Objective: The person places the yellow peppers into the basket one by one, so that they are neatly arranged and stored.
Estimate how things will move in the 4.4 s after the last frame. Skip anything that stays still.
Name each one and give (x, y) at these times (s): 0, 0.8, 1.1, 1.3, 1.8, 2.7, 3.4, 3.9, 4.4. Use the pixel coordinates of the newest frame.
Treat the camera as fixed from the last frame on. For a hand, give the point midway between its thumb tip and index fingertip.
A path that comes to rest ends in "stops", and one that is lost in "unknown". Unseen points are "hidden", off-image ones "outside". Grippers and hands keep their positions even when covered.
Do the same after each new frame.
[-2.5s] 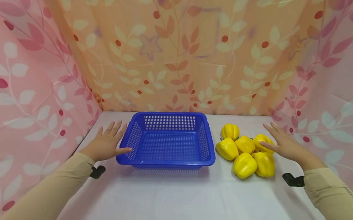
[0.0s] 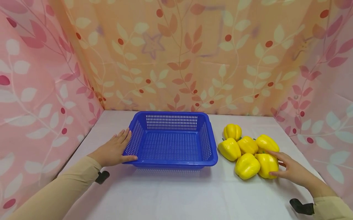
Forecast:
yellow bell pepper: (267, 166) (266, 165) (267, 164) (266, 164) (267, 163) (270, 158) (266, 147) (257, 140) (248, 136)
right hand: (268, 163) (268, 164) (268, 164) (268, 165) (269, 165) (273, 159) (270, 147) (261, 140) (251, 136)

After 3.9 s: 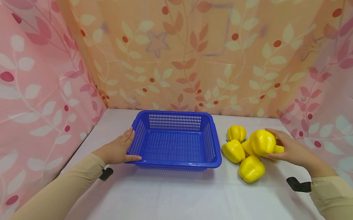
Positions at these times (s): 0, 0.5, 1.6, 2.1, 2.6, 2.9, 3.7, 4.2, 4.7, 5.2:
yellow bell pepper: (263, 142) (254, 138) (230, 131) (221, 127) (212, 125) (206, 124) (193, 123) (185, 122) (175, 126) (171, 126)
right hand: (267, 143) (257, 138) (232, 131) (222, 127) (213, 126) (207, 124) (194, 122) (184, 123) (176, 126) (171, 126)

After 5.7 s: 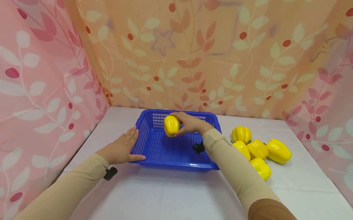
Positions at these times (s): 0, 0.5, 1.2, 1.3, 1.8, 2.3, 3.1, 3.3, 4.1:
yellow bell pepper: (172, 126) (166, 128) (164, 131) stops
right hand: (171, 125) (166, 127) (164, 130) (165, 130) (165, 131) (164, 130) (164, 130) (164, 129) (161, 126)

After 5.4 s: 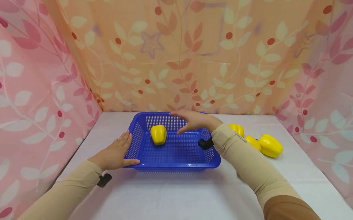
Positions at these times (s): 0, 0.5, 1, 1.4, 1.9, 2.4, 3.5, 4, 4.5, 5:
right hand: (172, 125) (185, 124) (200, 126) (209, 127) (224, 133) (237, 139) (254, 156) (254, 160) (252, 159) (250, 160)

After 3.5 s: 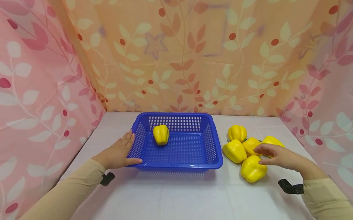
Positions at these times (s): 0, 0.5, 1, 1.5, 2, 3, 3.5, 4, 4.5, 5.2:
right hand: (257, 157) (257, 162) (255, 161) (253, 162) (254, 162) (255, 169) (255, 170) (254, 170) (255, 169) (257, 163)

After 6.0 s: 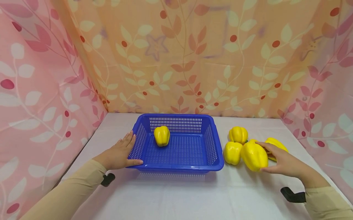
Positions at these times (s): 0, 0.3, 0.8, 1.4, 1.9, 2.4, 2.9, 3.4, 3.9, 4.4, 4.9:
yellow bell pepper: (255, 157) (252, 153) (251, 147) (244, 140) (237, 136) (228, 133) (218, 131) (208, 131) (202, 130) (195, 127) (188, 128)
right hand: (257, 157) (256, 153) (254, 147) (248, 140) (240, 135) (231, 132) (219, 130) (210, 129) (202, 128) (195, 127) (188, 128)

